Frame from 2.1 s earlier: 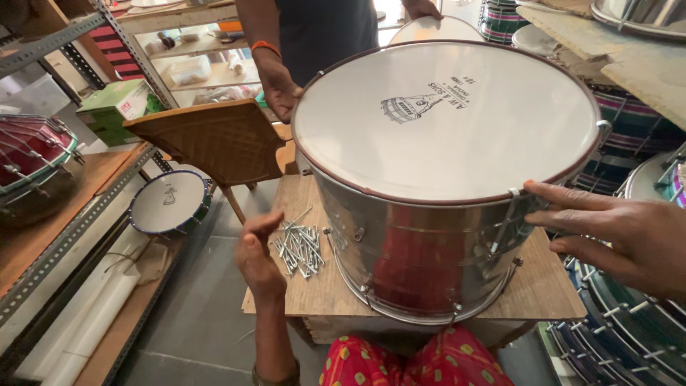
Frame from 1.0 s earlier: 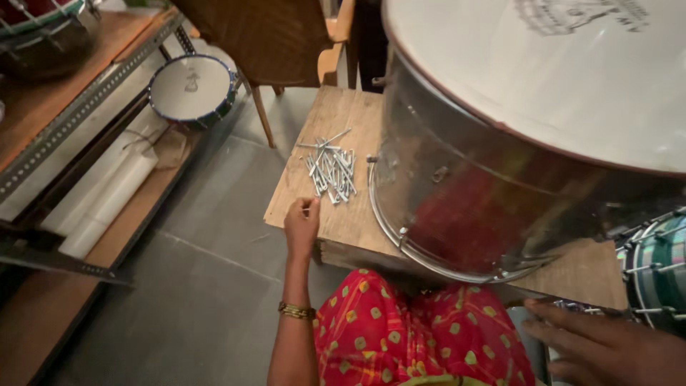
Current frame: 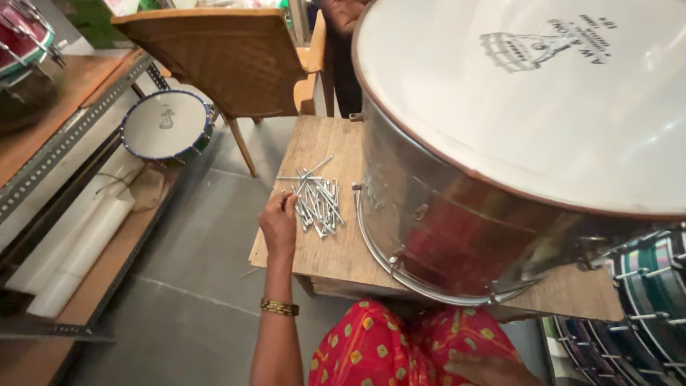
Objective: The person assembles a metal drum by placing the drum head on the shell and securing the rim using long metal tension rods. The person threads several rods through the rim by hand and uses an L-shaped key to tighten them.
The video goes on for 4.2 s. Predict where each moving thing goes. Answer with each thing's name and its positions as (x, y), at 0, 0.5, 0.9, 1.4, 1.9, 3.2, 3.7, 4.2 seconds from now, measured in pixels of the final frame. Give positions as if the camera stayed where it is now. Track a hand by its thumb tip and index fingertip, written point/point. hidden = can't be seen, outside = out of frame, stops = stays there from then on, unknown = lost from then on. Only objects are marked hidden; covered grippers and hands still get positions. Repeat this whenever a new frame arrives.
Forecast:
hooked metal tension rod: hidden (420, 303) (446, 330) (461, 352) (461, 330) (481, 298) (487, 299) (488, 307)
left hand: (293, 196)/(290, 193) (390, 283)/(390, 273) (433, 317)/(436, 280) (465, 359)/(484, 350) (484, 352)/(490, 336) (495, 327)/(501, 300) (508, 322)/(510, 302) (517, 328)/(503, 314)
right hand: (458, 379)/(443, 355) (458, 342)/(456, 291) (465, 366)/(447, 364) (472, 369)/(450, 370) (480, 363)/(460, 359) (498, 339)/(474, 329) (501, 342)/(479, 330) (495, 344)/(477, 331)

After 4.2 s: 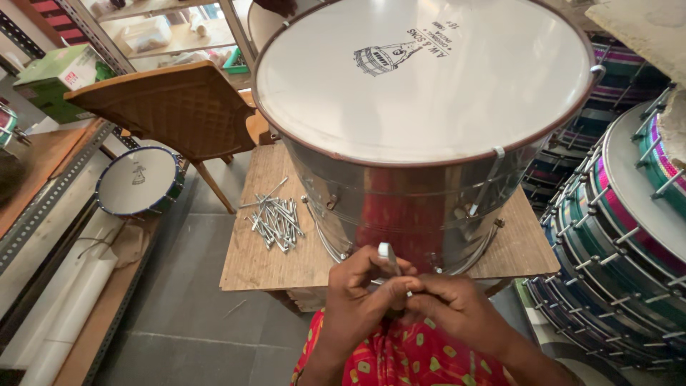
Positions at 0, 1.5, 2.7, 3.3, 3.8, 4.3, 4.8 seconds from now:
hooked metal tension rod: (397, 270) (386, 273) (317, 185) (327, 170) (336, 171) (333, 175) (336, 184)
small metal nut: hidden hidden hidden hidden hidden (417, 298) (390, 294)
left hand: (409, 279)/(399, 271) (390, 288)/(395, 275) (330, 189)/(317, 192) (342, 181)/(324, 185) (349, 186)/(332, 185) (327, 156)/(306, 141) (337, 146)/(336, 134)
right hand: (414, 303)/(401, 295) (408, 308)/(398, 311) (415, 285)/(402, 291) (415, 287)/(402, 292) (415, 287)/(403, 292) (411, 306)/(401, 302) (393, 294)/(383, 294)

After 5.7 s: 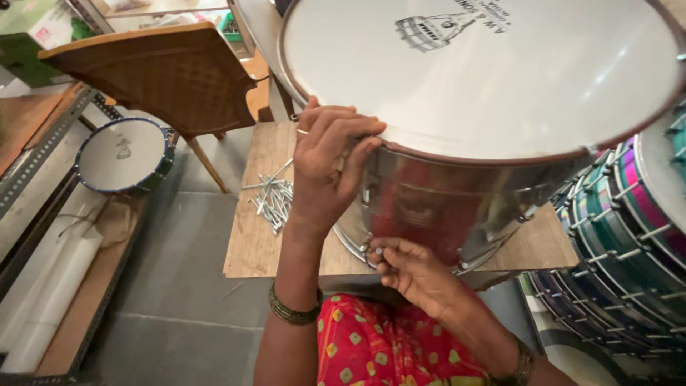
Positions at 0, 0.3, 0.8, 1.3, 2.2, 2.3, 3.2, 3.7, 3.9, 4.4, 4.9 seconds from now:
large steel drum with white head: (466, 120) (466, 120) (466, 120) (466, 120) (454, 120) (446, 122) (433, 121) (434, 123) (443, 118) (461, 122) (474, 120)
hooked metal tension rod: (368, 182) (335, 176) (334, 182) (333, 187) (358, 166) (354, 166) (340, 177) (356, 198) (384, 189) (452, 201) (467, 194)
small metal nut: (378, 251) (370, 220) (368, 205) (372, 249) hidden hidden hidden hidden hidden hidden hidden
left hand: (379, 139)/(376, 126) (380, 137)/(377, 125) (379, 133)/(376, 120) (379, 134)/(378, 121) (318, 191)/(317, 183) (311, 187)/(306, 179) (309, 190)/(312, 188) (310, 202)/(307, 198) (318, 206)/(315, 200) (333, 229)/(332, 221) (282, 192)/(261, 172)
right hand: (392, 251)/(376, 246) (381, 223)/(370, 219) (377, 204)/(368, 205) (386, 245)/(373, 245) (491, 255)/(491, 261) (491, 256)/(491, 261) (482, 261)/(474, 261) (485, 253)/(480, 255) (496, 239)/(491, 234) (520, 230)/(510, 233) (520, 230)/(508, 229)

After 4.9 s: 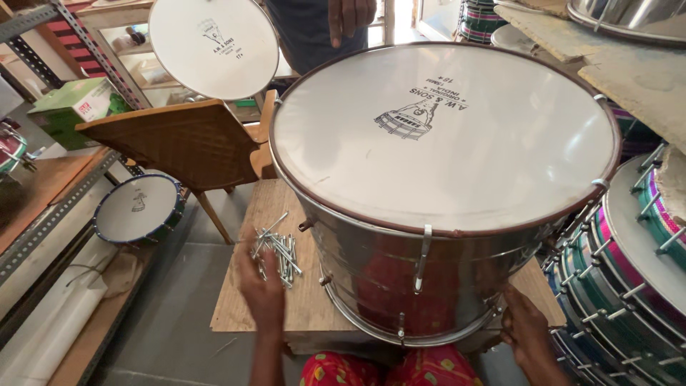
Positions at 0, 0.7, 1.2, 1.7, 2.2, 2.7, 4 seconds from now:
small metal nut: hidden hidden hidden hidden hidden (533, 333) (426, 306)
left hand: (269, 250)/(253, 230) (396, 126)/(355, 103) (550, 92)/(589, 25) (84, 162)/(184, 93) (146, 175)/(201, 124) (429, 261)/(425, 229) (442, 242)/(435, 223)
right hand: (509, 292)/(500, 290) (506, 294)/(497, 291) (504, 292)/(496, 291) (503, 289)/(495, 288) (507, 289)/(501, 293) (540, 329)/(533, 320) (435, 310)/(426, 305)

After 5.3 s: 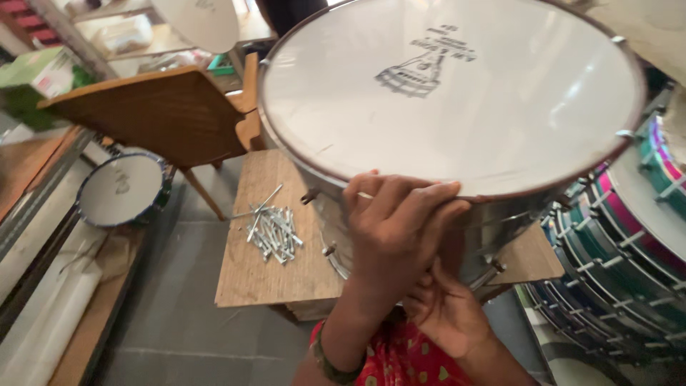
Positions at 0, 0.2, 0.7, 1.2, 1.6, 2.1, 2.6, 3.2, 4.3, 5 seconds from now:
left hand: (463, 202)/(452, 187) (470, 206)/(453, 189) (457, 216)/(445, 206) (448, 222)/(435, 219) (453, 220)/(440, 220) (474, 213)/(462, 202) (482, 209)/(468, 193) (481, 208)/(472, 188) (477, 213)/(469, 189) (478, 215)/(469, 189)
right hand: (440, 260)/(427, 265) (447, 262)/(430, 270) (428, 227)/(417, 221) (406, 207)/(396, 203) (410, 220)/(402, 216) (467, 261)/(459, 257) (465, 263)/(456, 287) (458, 264)/(449, 282) (444, 290)/(455, 292) (457, 269)/(462, 269)

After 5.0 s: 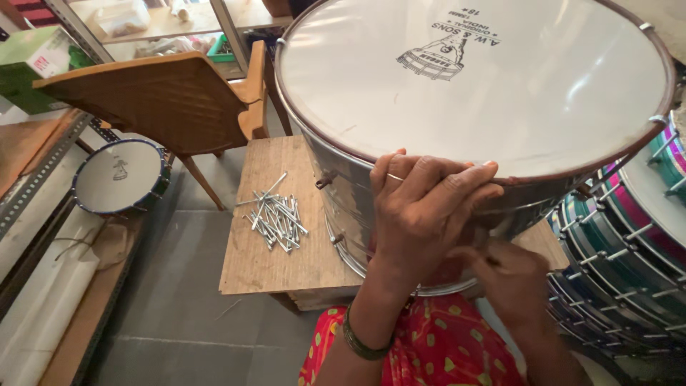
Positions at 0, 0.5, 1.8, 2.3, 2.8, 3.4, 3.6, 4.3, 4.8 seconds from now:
left hand: (496, 189)/(489, 162) (497, 188)/(490, 164) (495, 189)/(490, 164) (495, 189)/(487, 164) (495, 188)/(487, 162) (498, 188)/(489, 161) (498, 190)/(490, 163) (496, 187)/(489, 162) (488, 186)/(470, 162)
right hand: (464, 249)/(469, 250) (481, 238)/(493, 247) (480, 243)/(493, 254) (457, 252)/(459, 274) (459, 244)/(455, 256) (457, 242)/(451, 253) (461, 240)/(456, 266) (456, 242)/(453, 254) (459, 244)/(452, 255)

